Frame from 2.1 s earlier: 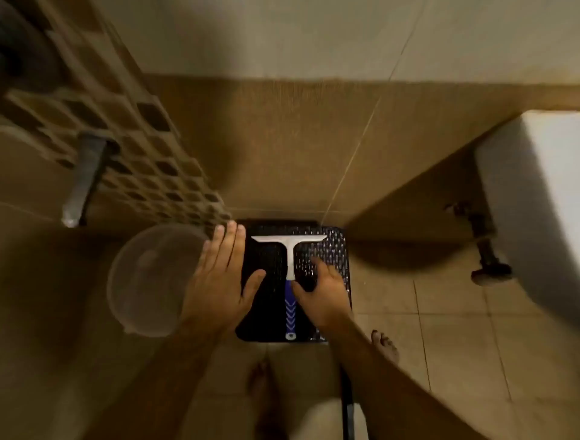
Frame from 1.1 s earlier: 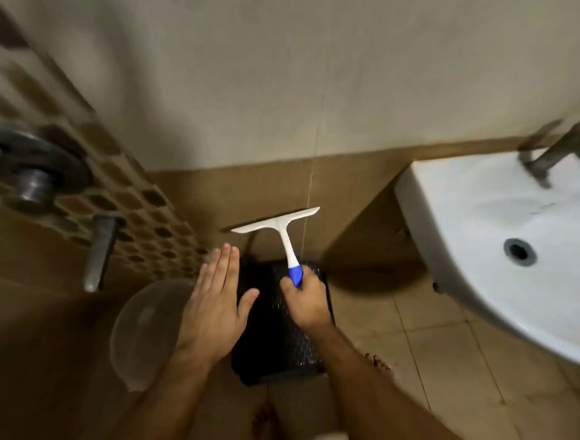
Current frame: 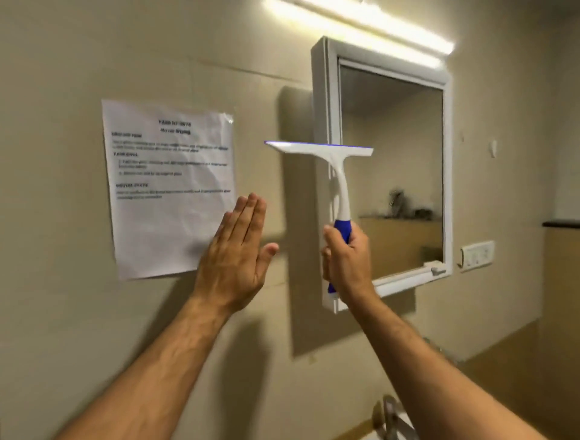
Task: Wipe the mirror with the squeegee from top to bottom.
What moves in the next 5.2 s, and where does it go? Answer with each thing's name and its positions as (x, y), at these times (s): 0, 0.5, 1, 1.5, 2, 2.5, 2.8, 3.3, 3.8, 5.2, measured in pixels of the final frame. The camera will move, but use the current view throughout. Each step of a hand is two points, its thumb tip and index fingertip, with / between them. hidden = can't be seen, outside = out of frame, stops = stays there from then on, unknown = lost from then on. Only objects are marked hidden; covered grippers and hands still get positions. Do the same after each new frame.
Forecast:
white squeegee with blue handle: (343, 204) (414, 115) (410, 119) (416, 113) (409, 109) (409, 112) (406, 136) (407, 144) (408, 145) (415, 112)
left hand: (272, 243)/(260, 203) (347, 102)/(327, 70) (342, 114)/(325, 83) (342, 116)/(327, 86) (342, 120)/(327, 89) (339, 124)/(325, 94) (339, 127)/(324, 99) (339, 134)/(325, 106) (341, 142)/(325, 115) (345, 146)/(326, 122)
right hand: (323, 227)/(331, 240) (415, 124)/(397, 141) (408, 126)/(395, 147) (411, 121)/(402, 141) (407, 115)/(394, 136) (409, 118)/(395, 137) (405, 142)/(392, 161) (407, 150)/(393, 170) (407, 151)/(394, 172) (417, 119)/(398, 126)

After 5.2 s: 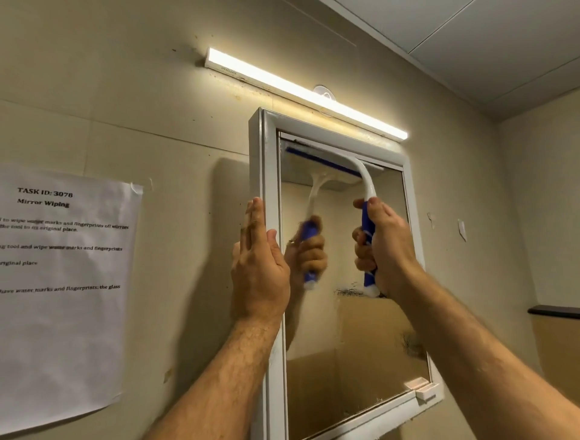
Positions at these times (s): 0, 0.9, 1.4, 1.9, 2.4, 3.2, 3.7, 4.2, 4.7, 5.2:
white squeegee with blue handle: (370, 191) (368, 262) (365, 230) (357, 213) (364, 235) (370, 296) (382, 288) (383, 297) (395, 342) (392, 378)
left hand: (278, 230)/(260, 197) (274, 234)/(256, 201) (273, 234)/(258, 203) (276, 238)/(260, 204) (271, 236)/(255, 206) (271, 260)/(246, 242) (264, 275)/(245, 254) (263, 278)/(244, 255) stops
right hand: (374, 198)/(352, 206) (372, 269)/(353, 290) (366, 238)/(350, 261) (358, 223)/(343, 243) (364, 243)/(348, 266) (374, 317)/(362, 314) (397, 315)/(382, 291) (393, 322)/(387, 302) (409, 373)/(402, 351) (411, 408)/(396, 378)

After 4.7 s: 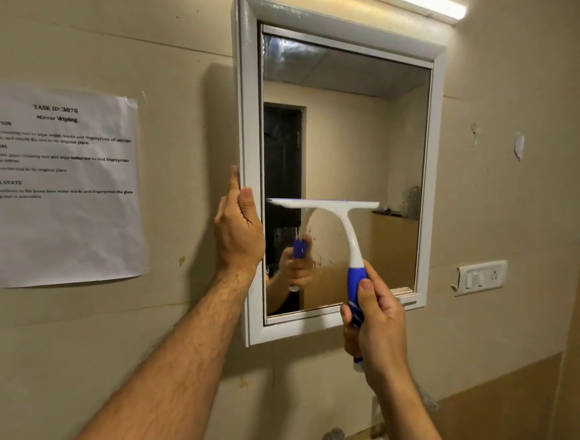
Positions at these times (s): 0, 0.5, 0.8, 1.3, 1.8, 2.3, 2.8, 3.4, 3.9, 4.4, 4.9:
white squeegee with blue handle: (354, 252) (350, 280) (347, 273) (352, 259) (355, 276) (354, 311) (348, 341) (346, 350) (343, 354) (346, 345) (347, 321)
left hand: (242, 191)/(230, 171) (242, 191)/(229, 172) (242, 191)/(228, 172) (241, 193)/(229, 173) (242, 194)/(230, 174) (238, 194)/(229, 176) (239, 195)/(229, 175) (240, 197)/(228, 177) (239, 199)/(228, 179) (239, 200)/(229, 180) (240, 204)/(229, 184)
right hand: (361, 278)/(357, 260) (359, 304)/(354, 281) (355, 299)/(353, 280) (359, 284)/(356, 266) (364, 300)/(359, 281) (359, 329)/(339, 353) (352, 359)/(341, 387) (350, 368)/(338, 398) (347, 375)/(338, 404) (351, 365)/(340, 394) (352, 339)/(340, 367)

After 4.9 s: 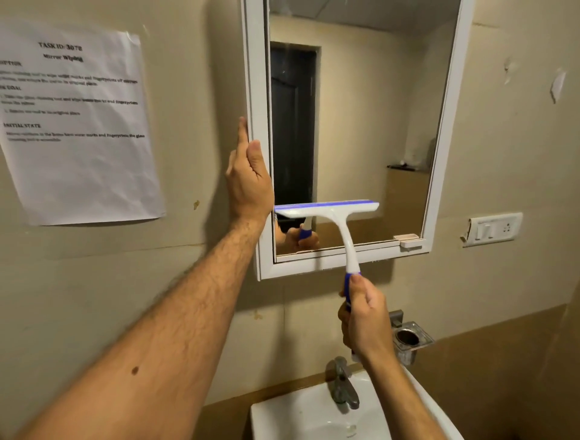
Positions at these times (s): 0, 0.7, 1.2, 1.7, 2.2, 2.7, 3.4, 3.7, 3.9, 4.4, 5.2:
white squeegee with blue handle: (351, 258) (346, 287) (349, 292) (352, 292) (353, 294) (353, 253) (363, 183) (386, 16) outside (356, 7) (352, 46)
left hand: (249, 145)/(237, 126) (249, 145)/(237, 125) (248, 146)/(237, 126) (250, 149)/(240, 129) (248, 149)/(238, 130) (249, 148)/(238, 128) (249, 141)/(238, 122) (255, 20)/outside (250, 25)/outside (256, 31)/(238, 5) (256, 26)/outside
right hand: (355, 273)/(343, 297) (349, 302)/(340, 327) (352, 307)/(344, 333) (358, 307)/(355, 337) (357, 309)/(351, 337) (361, 267)/(347, 293) (366, 199)/(351, 227) (390, 30)/(359, 64) (374, 17)/(353, 51) (356, 23)/(337, 57) (350, 65)/(328, 92)

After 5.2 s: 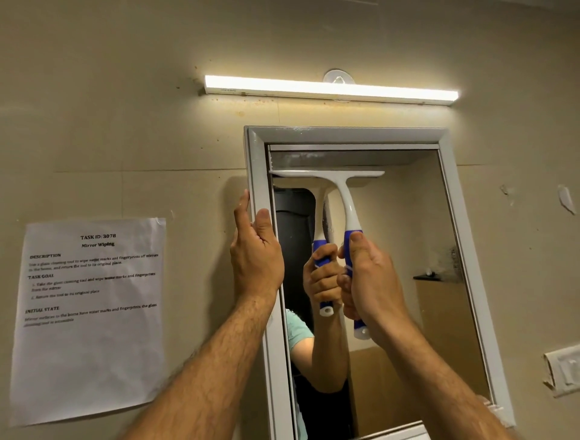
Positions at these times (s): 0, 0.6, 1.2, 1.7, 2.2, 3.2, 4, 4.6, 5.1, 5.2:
white squeegee with blue handle: (351, 217) (347, 214) (354, 231) (360, 268) (372, 356) (372, 342) (389, 421) outside outside outside
left hand: (262, 209)/(246, 190) (262, 212)/(245, 192) (260, 210)/(244, 189) (256, 216)/(242, 193) (261, 263)/(246, 237) (260, 293)/(247, 269) (260, 300)/(250, 277) (254, 323)/(269, 330) (255, 326)/(274, 326) (255, 326)/(273, 324)
right hand: (353, 231)/(335, 259) (345, 226)/(323, 248) (358, 246)/(342, 274) (364, 288)/(344, 308) (367, 374)/(360, 395) (377, 362)/(361, 388) outside outside outside outside

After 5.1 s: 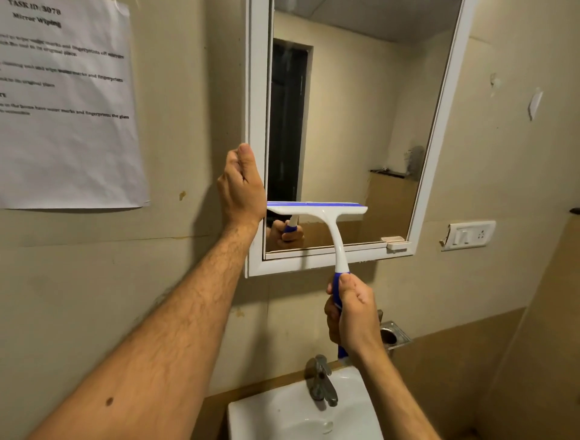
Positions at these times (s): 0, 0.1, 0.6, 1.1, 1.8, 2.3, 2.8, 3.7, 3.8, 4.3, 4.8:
white squeegee with blue handle: (340, 258) (339, 271) (341, 288) (373, 277) (370, 247) (375, 238) (439, 73) (433, 51) (429, 76) (438, 73) (444, 95)
left hand: (239, 148)/(257, 154) (240, 149)/(256, 153) (239, 147)/(259, 156) (244, 152)/(252, 157) (246, 140)/(254, 151) (268, 59)/(237, 51) outside outside outside outside (282, 10)/outside
right hand: (343, 272)/(328, 293) (340, 288)/(326, 308) (345, 304)/(338, 330) (375, 290)/(364, 314) (370, 258)/(356, 279) (377, 249)/(361, 269) (447, 83)/(412, 111) (440, 60)/(411, 90) (437, 85)/(408, 112) (447, 81)/(415, 113) (455, 102)/(423, 120)

